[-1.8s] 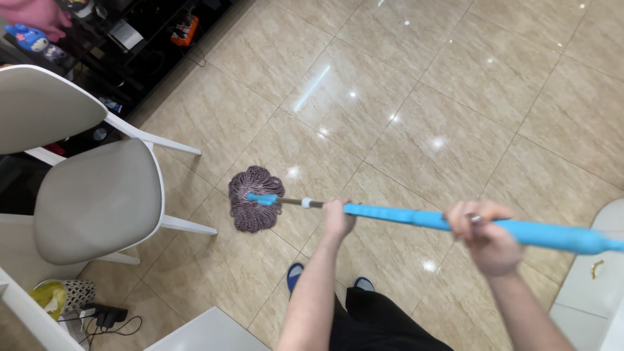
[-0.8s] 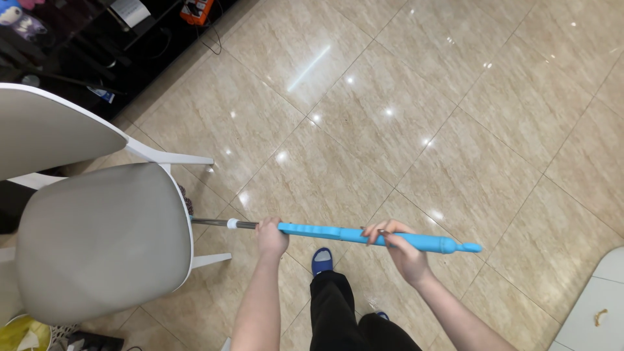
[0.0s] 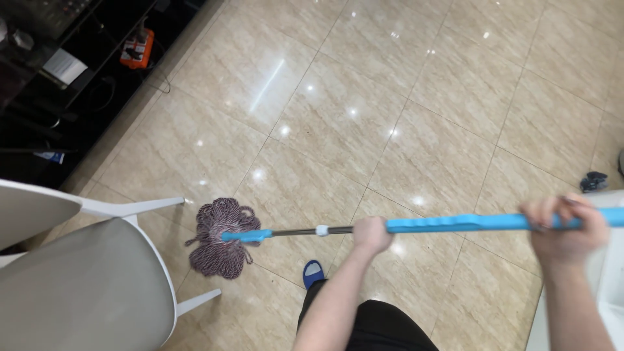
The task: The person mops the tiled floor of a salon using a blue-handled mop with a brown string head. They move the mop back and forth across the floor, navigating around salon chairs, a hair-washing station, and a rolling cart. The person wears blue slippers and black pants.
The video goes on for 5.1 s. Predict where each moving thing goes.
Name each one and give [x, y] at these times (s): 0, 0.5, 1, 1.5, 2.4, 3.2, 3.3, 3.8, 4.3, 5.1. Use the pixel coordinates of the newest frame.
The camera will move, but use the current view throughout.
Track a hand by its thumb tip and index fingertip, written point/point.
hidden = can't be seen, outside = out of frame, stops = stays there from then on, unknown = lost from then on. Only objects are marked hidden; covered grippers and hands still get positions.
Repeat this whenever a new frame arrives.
blue-handled string mop: [395, 226] [331, 227] [514, 223] [564, 228] [594, 256] [479, 314] [469, 322] outside outside outside
left hand: [391, 230]/[385, 234] [328, 232]/[321, 232] [489, 225]/[484, 229] [521, 229]/[514, 232] [560, 257]/[552, 257] [443, 293]/[434, 276] [428, 296]/[420, 281] outside outside outside
right hand: [572, 206]/[565, 224] [443, 210]/[445, 225] outside outside outside outside outside outside outside outside

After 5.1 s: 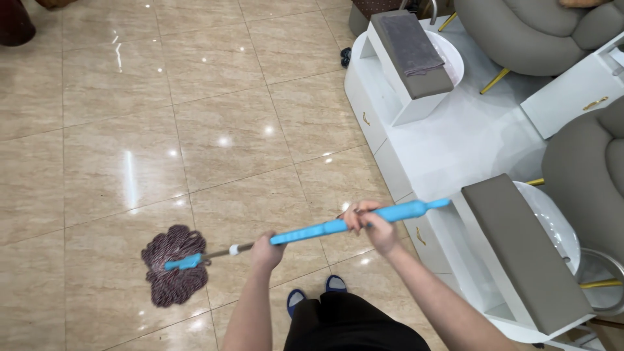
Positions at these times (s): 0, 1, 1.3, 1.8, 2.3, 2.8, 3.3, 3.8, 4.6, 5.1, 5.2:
blue-handled string mop: [280, 239] [399, 228] [500, 223] [469, 199] [371, 205] [269, 251] [372, 229] [488, 207] [536, 224] [377, 243] [359, 254]
left hand: [285, 241]/[279, 235] [394, 225]/[387, 229] [481, 223]/[470, 233] [443, 206]/[441, 207] [364, 212]/[360, 206] [274, 250]/[268, 256] [369, 227]/[361, 238] [475, 215]/[459, 219] [507, 233]/[509, 236] [363, 248]/[357, 245] [344, 258]/[337, 255]
right hand: [358, 215]/[365, 225] [542, 208]/[543, 211] outside outside [493, 216]/[496, 228] [345, 247]/[359, 252] [497, 216]/[501, 225] outside outside [488, 227]/[495, 230] [464, 237]/[472, 243]

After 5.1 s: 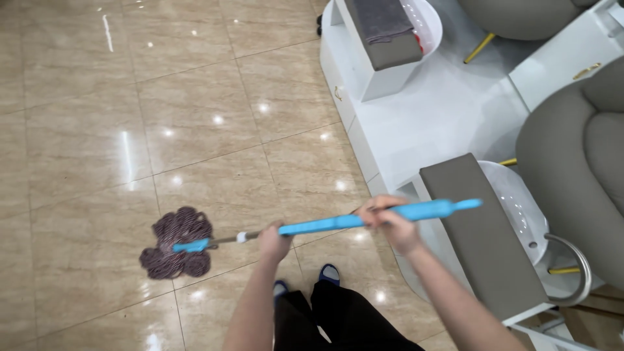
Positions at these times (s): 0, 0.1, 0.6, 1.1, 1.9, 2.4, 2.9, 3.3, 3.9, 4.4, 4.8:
blue-handled string mop: [288, 230] [268, 242] [315, 263] [334, 274] [173, 317] [309, 292] [486, 282] [476, 255] [547, 305] [392, 343] outside
left hand: [294, 234]/[290, 230] [276, 244]/[270, 241] [321, 262]/[320, 259] [345, 267]/[343, 270] [206, 301]/[194, 295] [322, 268]/[315, 274] [469, 264]/[458, 271] [465, 244]/[446, 244] [520, 298]/[516, 298] [386, 319]/[384, 319] outside
right hand: [377, 216]/[383, 220] [345, 228]/[355, 234] [442, 257]/[448, 265] [511, 279]/[503, 286] [221, 319]/[229, 321] [422, 290]/[430, 302] outside outside outside outside outside

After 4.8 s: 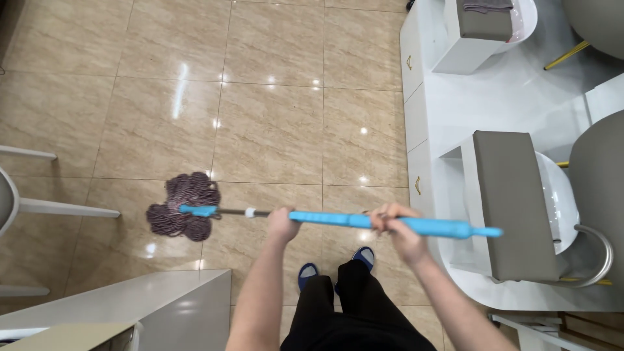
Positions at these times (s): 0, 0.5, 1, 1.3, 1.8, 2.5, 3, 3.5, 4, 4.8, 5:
blue-handled string mop: [298, 216] [363, 226] [382, 228] [330, 224] [257, 238] [482, 275] [546, 329] [438, 292] [297, 277] [434, 287] [495, 310]
left hand: [300, 217]/[299, 216] [361, 228]/[357, 230] [387, 230]/[376, 234] [338, 225]/[330, 229] [262, 242]/[260, 236] [468, 273]/[461, 275] [516, 317]/[501, 316] [424, 283]/[418, 272] [296, 266]/[294, 259] [422, 284]/[416, 278] [480, 306]/[469, 304]
right hand: [386, 222]/[390, 226] [505, 225]/[502, 238] [539, 214]/[543, 233] [442, 211]/[447, 223] [322, 236]/[332, 250] outside outside outside [375, 334]/[383, 350] [613, 341]/outside outside

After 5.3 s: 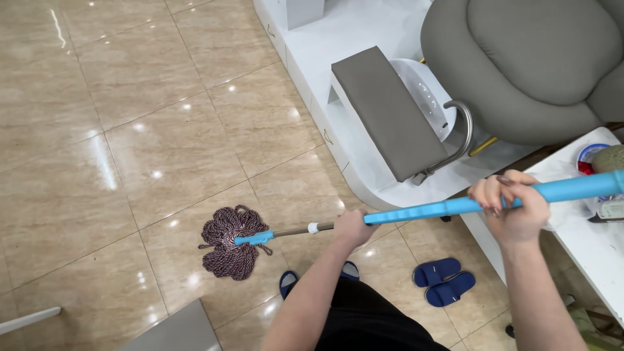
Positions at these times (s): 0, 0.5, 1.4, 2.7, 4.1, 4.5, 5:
blue-handled string mop: [372, 218] [292, 229] [344, 227] [428, 237] [444, 249] [384, 214] [424, 230]
left hand: [381, 221]/[370, 227] [301, 232]/[293, 227] [355, 216]/[350, 218] [412, 236]/[414, 239] [420, 249]/[420, 252] [372, 210]/[367, 216] [420, 225]/[407, 230]
right hand: [501, 184]/[512, 206] [372, 207]/[376, 216] [467, 228]/[473, 249] [602, 299]/[603, 330] [623, 327]/outside [481, 271]/[478, 289] [580, 299]/[569, 316]

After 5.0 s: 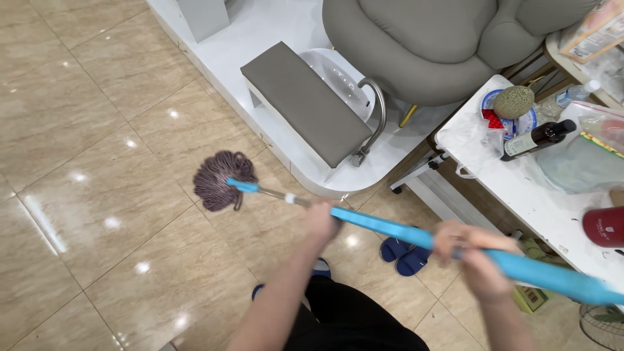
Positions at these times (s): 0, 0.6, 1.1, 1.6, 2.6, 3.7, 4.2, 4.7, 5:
blue-handled string mop: [339, 214] [353, 211] [324, 196] [389, 211] [301, 344] [431, 256] [465, 261] [450, 332] outside
left hand: [348, 208]/[339, 216] [358, 211]/[351, 220] [326, 195]/[323, 198] [396, 214]/[385, 212] [309, 311]/[301, 312] [412, 234]/[409, 243] [435, 243]/[436, 241] [426, 301]/[424, 300] [373, 347]/[374, 342]
right hand: [460, 246]/[454, 265] [477, 250]/[479, 264] [409, 230]/[412, 245] [572, 186]/[567, 205] outside [576, 317]/[594, 335] outside outside outside

